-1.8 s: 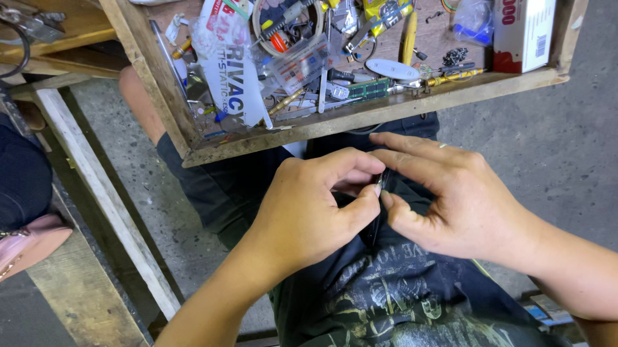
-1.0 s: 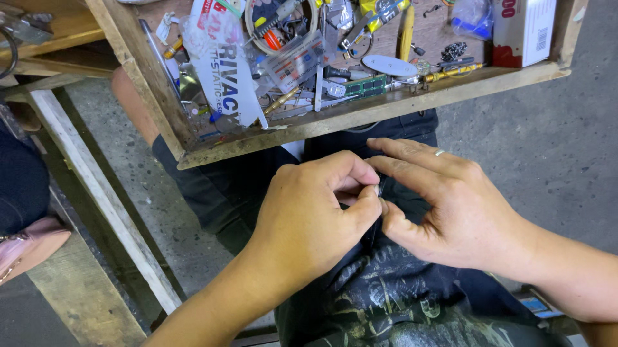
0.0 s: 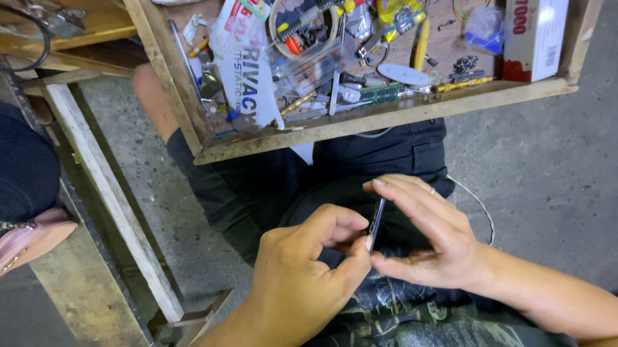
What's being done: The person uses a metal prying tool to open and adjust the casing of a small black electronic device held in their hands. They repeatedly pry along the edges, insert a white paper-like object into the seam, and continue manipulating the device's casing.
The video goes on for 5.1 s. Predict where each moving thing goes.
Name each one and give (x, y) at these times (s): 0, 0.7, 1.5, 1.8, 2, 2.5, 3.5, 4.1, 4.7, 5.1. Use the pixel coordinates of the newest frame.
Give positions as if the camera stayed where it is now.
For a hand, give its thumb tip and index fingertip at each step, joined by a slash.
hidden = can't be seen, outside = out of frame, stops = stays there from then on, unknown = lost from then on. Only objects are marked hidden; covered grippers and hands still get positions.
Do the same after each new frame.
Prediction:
black smartphone: (376, 222) (385, 186) (378, 178) (378, 175) (389, 184) (421, 175) (350, 178) (338, 173) (339, 170) (353, 176)
thin metal prying tool: (275, 109) (275, 109) (275, 109) (275, 109) (275, 109) (271, 100) (201, 194) (251, 230) (279, 233) (267, 175)
left hand: (364, 244)/(357, 223) (373, 226)/(368, 202) (367, 209)/(362, 186) (366, 206)/(363, 185) (375, 214)/(370, 187) (300, 78)/(286, 80) (259, 188)/(250, 182) (314, 193)/(301, 184) (320, 190)/(308, 176) (321, 179)/(320, 176)
right hand: (369, 252)/(380, 183) (376, 225)/(394, 137) (371, 224)/(384, 139) (371, 222)/(384, 138) (385, 221)/(388, 144) (412, 196)/(419, 149) (327, 211)/(346, 164) (331, 206)/(341, 166) (328, 203)/(340, 166) (338, 204)/(351, 167)

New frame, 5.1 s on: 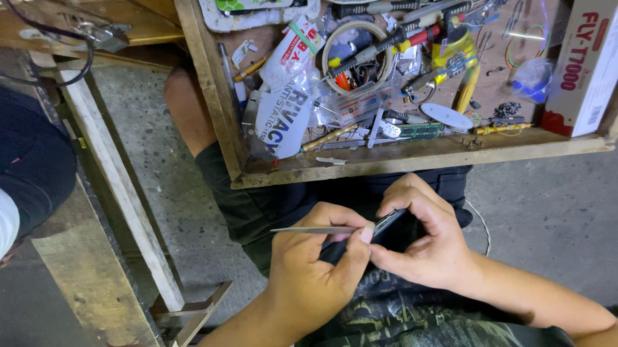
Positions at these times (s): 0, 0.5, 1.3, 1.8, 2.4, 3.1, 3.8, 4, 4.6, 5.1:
black smartphone: (386, 223) (410, 223) (424, 220) (434, 218) (436, 218) (433, 222) (429, 223) stops
thin metal prying tool: (319, 230) (387, 261) (417, 255) (439, 257) (443, 232) (446, 281) (424, 271) (430, 279) (429, 279) (440, 280)
left hand: (363, 233)/(362, 229) (410, 245)/(403, 238) (424, 241)/(423, 228) (436, 244)/(435, 232) (444, 230)/(445, 217) (438, 248)/(442, 243) (421, 252)/(423, 246) (421, 265)/(426, 250) (420, 257)/(430, 247) (429, 252)/(435, 242)
right hand: (369, 246)/(385, 215) (392, 246)/(408, 211) (412, 243)/(424, 173) (425, 246)/(430, 185) (424, 245)/(435, 188) (419, 248)/(433, 194) (416, 245)/(431, 201) stops

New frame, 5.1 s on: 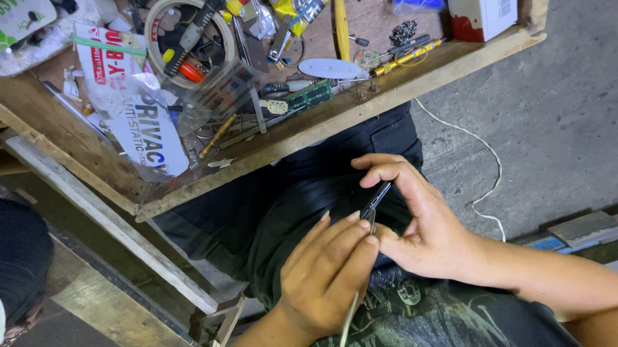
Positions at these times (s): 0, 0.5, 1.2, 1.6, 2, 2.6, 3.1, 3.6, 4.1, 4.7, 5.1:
thin metal prying tool: (356, 292) (342, 289) (333, 278) (358, 287) (324, 259) (347, 293) (309, 262) (351, 292) (341, 288) (333, 282) (339, 287)
left hand: (371, 245)/(372, 234) (363, 252)/(360, 239) (359, 245)/(356, 235) (364, 254)/(366, 232) (353, 234)/(352, 221) (357, 258)/(357, 243) (343, 239)/(341, 229) (360, 254)/(362, 234) (359, 244)/(357, 232) (354, 251)/(353, 237) (356, 252)/(354, 242)
right hand: (369, 230)/(368, 182) (368, 231)/(366, 184) (370, 231)/(363, 184) (367, 235)/(369, 196) (369, 231)/(372, 196) (370, 228)/(371, 193) (370, 226)/(370, 194) (371, 227)/(369, 194) (371, 225)/(369, 195) (373, 227)/(369, 200) (376, 228)/(369, 201)

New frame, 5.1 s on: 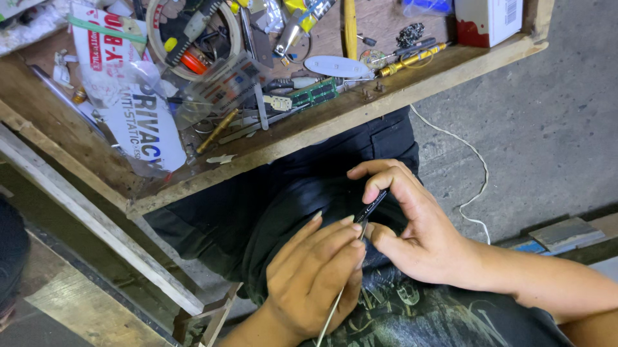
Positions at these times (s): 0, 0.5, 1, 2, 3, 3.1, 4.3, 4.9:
thin metal prying tool: (341, 288) (350, 290) (350, 290) (342, 291) (339, 288) (332, 279) (318, 266) (356, 288)
left hand: (358, 252)/(357, 242) (362, 250)/(364, 235) (362, 252)/(365, 235) (357, 253)/(357, 240) (359, 248)/(361, 235) (356, 247)/(357, 233) (351, 242)/(351, 228) (367, 252)/(367, 229)

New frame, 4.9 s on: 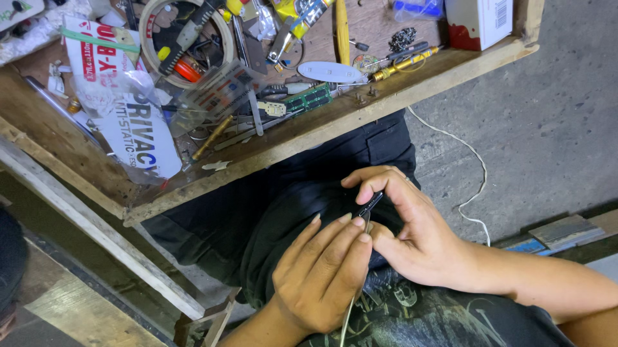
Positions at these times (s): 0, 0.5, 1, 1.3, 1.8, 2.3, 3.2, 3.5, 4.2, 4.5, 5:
thin metal prying tool: (353, 289) (335, 272) (348, 289) (352, 289) (327, 277) (354, 289) (310, 255) (326, 274) (352, 288) (326, 289) (341, 292)
left hand: (364, 253)/(364, 230) (356, 239)/(356, 221) (360, 256)/(360, 237) (359, 260)/(361, 234) (353, 246)/(352, 231) (362, 254)/(359, 231) (345, 236)/(348, 224) (350, 246)/(351, 231) (360, 260)/(363, 235) (352, 247)/(349, 238) (362, 252)/(360, 243)

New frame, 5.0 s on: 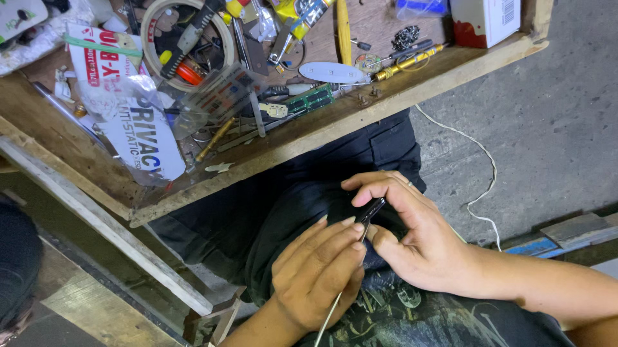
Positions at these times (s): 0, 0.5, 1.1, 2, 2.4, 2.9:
thin metal prying tool: (340, 292) (355, 290) (313, 249) (196, 153) (208, 131) (208, 131)
left hand: (362, 253)/(360, 243) (366, 253)/(362, 237) (348, 225)/(347, 215) (216, 154)/(198, 144) (153, 144)/(131, 139) (159, 165)/(132, 163)
right hand: (376, 231)/(361, 201) (370, 229)/(359, 198) (370, 219)/(356, 187) (374, 212)/(365, 188) (384, 212)/(377, 192) (370, 216)/(364, 194)

